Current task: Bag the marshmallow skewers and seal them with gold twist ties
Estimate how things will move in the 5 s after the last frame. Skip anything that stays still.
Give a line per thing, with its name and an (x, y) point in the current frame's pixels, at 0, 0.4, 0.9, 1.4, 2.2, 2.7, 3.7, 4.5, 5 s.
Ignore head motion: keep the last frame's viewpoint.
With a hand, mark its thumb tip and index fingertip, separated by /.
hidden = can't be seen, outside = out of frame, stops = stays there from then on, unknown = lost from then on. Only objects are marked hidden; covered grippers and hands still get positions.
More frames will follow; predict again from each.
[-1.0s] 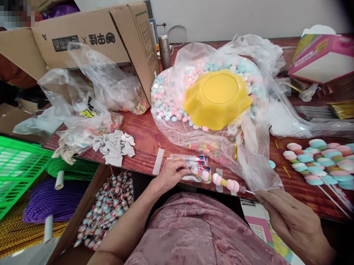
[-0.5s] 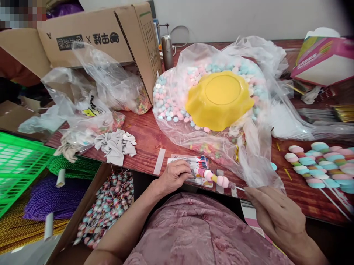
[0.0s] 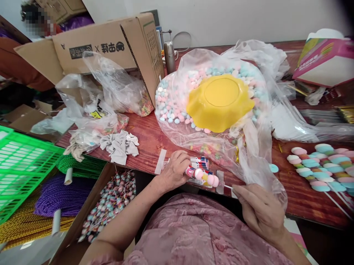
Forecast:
pastel marshmallow skewer: (202, 176) (199, 177) (198, 174) (202, 174) (198, 173) (199, 173) (210, 145) (186, 159) (189, 175)
clear printed candy bag: (191, 173) (191, 173) (192, 176) (196, 178) (198, 175) (198, 175) (207, 145) (187, 162) (189, 177)
left hand: (190, 170)/(191, 169) (190, 169)/(190, 170) (195, 176)/(193, 175) (195, 179)/(198, 177) (201, 187)/(200, 172) (194, 174)/(192, 171) (203, 155)/(201, 152) (199, 180)/(198, 150) (195, 165)/(194, 172)
right hand: (242, 193)/(231, 190) (244, 204)/(227, 198) (242, 190)/(226, 186) (245, 176)/(233, 177) (226, 175)/(214, 176) (212, 171)/(203, 169) (230, 156)/(240, 136) (201, 145)/(206, 145) (199, 158)/(200, 157)

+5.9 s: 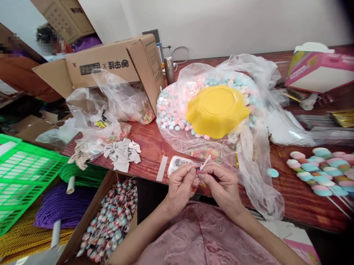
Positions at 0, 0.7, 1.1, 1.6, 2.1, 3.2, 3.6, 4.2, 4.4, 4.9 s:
pastel marshmallow skewer: (196, 179) (206, 191) (200, 196) (206, 179) (201, 198) (208, 179) (203, 182) (200, 184) (202, 180) (208, 189)
clear printed candy bag: (196, 181) (206, 194) (199, 197) (206, 181) (200, 198) (206, 182) (202, 184) (198, 186) (200, 182) (206, 191)
gold twist tie: hidden hidden hidden hidden hidden hidden (281, 164) (203, 167) (207, 168) (214, 182)
left hand: (195, 170)/(200, 170) (215, 177)/(211, 186) (216, 179)/(210, 189) (209, 187)/(211, 190) (222, 193)/(216, 199) (218, 169)/(213, 173) (217, 172)/(211, 180) (209, 173)/(204, 182) (209, 171)/(204, 181) (216, 190)/(208, 195)
right hand: (202, 174)/(203, 181) (213, 175)/(211, 171) (221, 179)/(207, 176) (216, 181)/(222, 191) (229, 189)/(221, 193) (285, 178)/(285, 186) (283, 180)/(284, 171) (214, 176)/(206, 171) (217, 176)/(214, 173) (217, 188)/(220, 193)

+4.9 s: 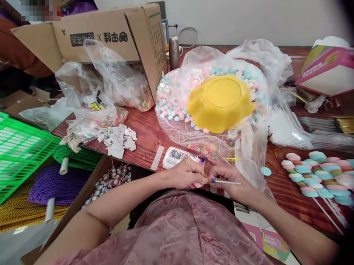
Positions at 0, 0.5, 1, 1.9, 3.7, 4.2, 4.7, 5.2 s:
pastel marshmallow skewer: (200, 182) (183, 198) (195, 169) (179, 166) hidden hidden hidden hidden
clear printed candy bag: (199, 183) (180, 197) (195, 170) (179, 167) hidden hidden hidden hidden
gold twist tie: (207, 175) (202, 195) (201, 174) (180, 165) hidden hidden hidden hidden
clear printed candy bag: hidden hidden hidden (176, 156) (188, 158) (190, 162) (188, 162) (186, 161)
left hand: (209, 183)/(200, 187) (194, 216)/(201, 205) (193, 174)/(187, 174) (180, 172)/(182, 171) (188, 161)/(191, 162) (187, 163)/(188, 166) (186, 162)/(184, 163) (187, 163)/(185, 166)
right hand: (209, 182)/(212, 186) (212, 209)/(201, 206) (205, 176)/(203, 181) (182, 168)/(185, 175) unknown

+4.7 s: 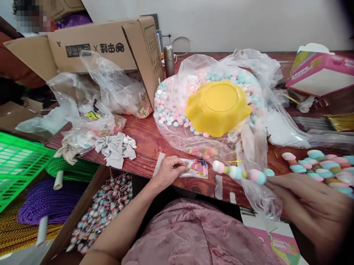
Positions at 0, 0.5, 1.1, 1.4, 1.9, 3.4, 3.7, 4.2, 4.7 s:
pastel marshmallow skewer: hidden (206, 173) (204, 172) (202, 174) (205, 179) (205, 184) (204, 185) (203, 186) (202, 173)
clear printed candy bag: (191, 168) (189, 167) (191, 168) (191, 172) (196, 182) (190, 183) (193, 181) (187, 183) (189, 169)
left hand: (188, 168)/(187, 169) (190, 169)/(188, 172) (196, 179)/(194, 158) (192, 174)/(188, 172) (208, 201)/(196, 188) (208, 189)/(203, 184) (201, 185)/(196, 181) (209, 191)/(203, 184) (180, 165)/(182, 165)

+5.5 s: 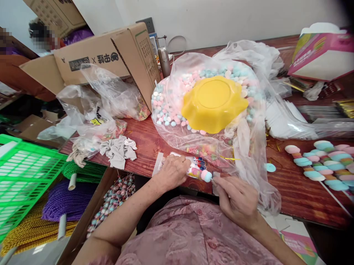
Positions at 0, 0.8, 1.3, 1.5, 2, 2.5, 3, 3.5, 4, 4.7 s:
pastel marshmallow skewer: (195, 172) (191, 173) (190, 175) (191, 174) (191, 172) (189, 174) (189, 177) (189, 175) (191, 178) (192, 174)
clear printed candy bag: (190, 170) (188, 171) (188, 174) (190, 174) (189, 173) (187, 174) (188, 177) (186, 175) (191, 178) (191, 175)
left hand: (183, 171)/(185, 169) (183, 170)/(185, 170) (187, 175)/(186, 174) (190, 180)/(188, 175) (191, 181)/(187, 176) (193, 180)/(188, 176) (194, 179)/(190, 175) (188, 179)/(183, 181) (187, 178)/(186, 179) (201, 181)/(199, 180)
right hand: (218, 184)/(211, 182) (214, 186)/(208, 188) (208, 177)/(201, 179) (211, 175)/(203, 178) (214, 172)/(205, 177) (209, 183)/(201, 187) (203, 182)/(196, 183) (216, 183)/(202, 183) (208, 183)/(197, 187) (207, 164)/(204, 169)

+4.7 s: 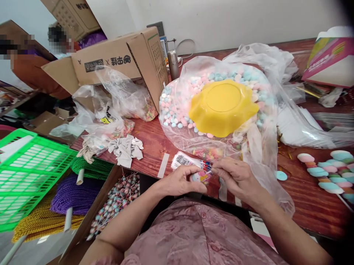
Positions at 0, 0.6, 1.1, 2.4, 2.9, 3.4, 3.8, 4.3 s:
pastel marshmallow skewer: (199, 177) (201, 177) hidden (191, 189) (203, 177) (194, 200) (217, 185) (210, 186)
clear printed candy bag: (199, 177) (200, 181) hidden (188, 193) (203, 179) (191, 201) (216, 187) (210, 189)
left hand: (209, 185)/(206, 183) (200, 158)/(208, 160) (177, 150)/(201, 155) (206, 174)/(206, 183) (204, 179)/(205, 183) (216, 192)/(208, 201) (218, 186)/(218, 194) (219, 169)/(217, 176)
right hand: (215, 168)/(212, 173) (207, 168)/(208, 169) unknown

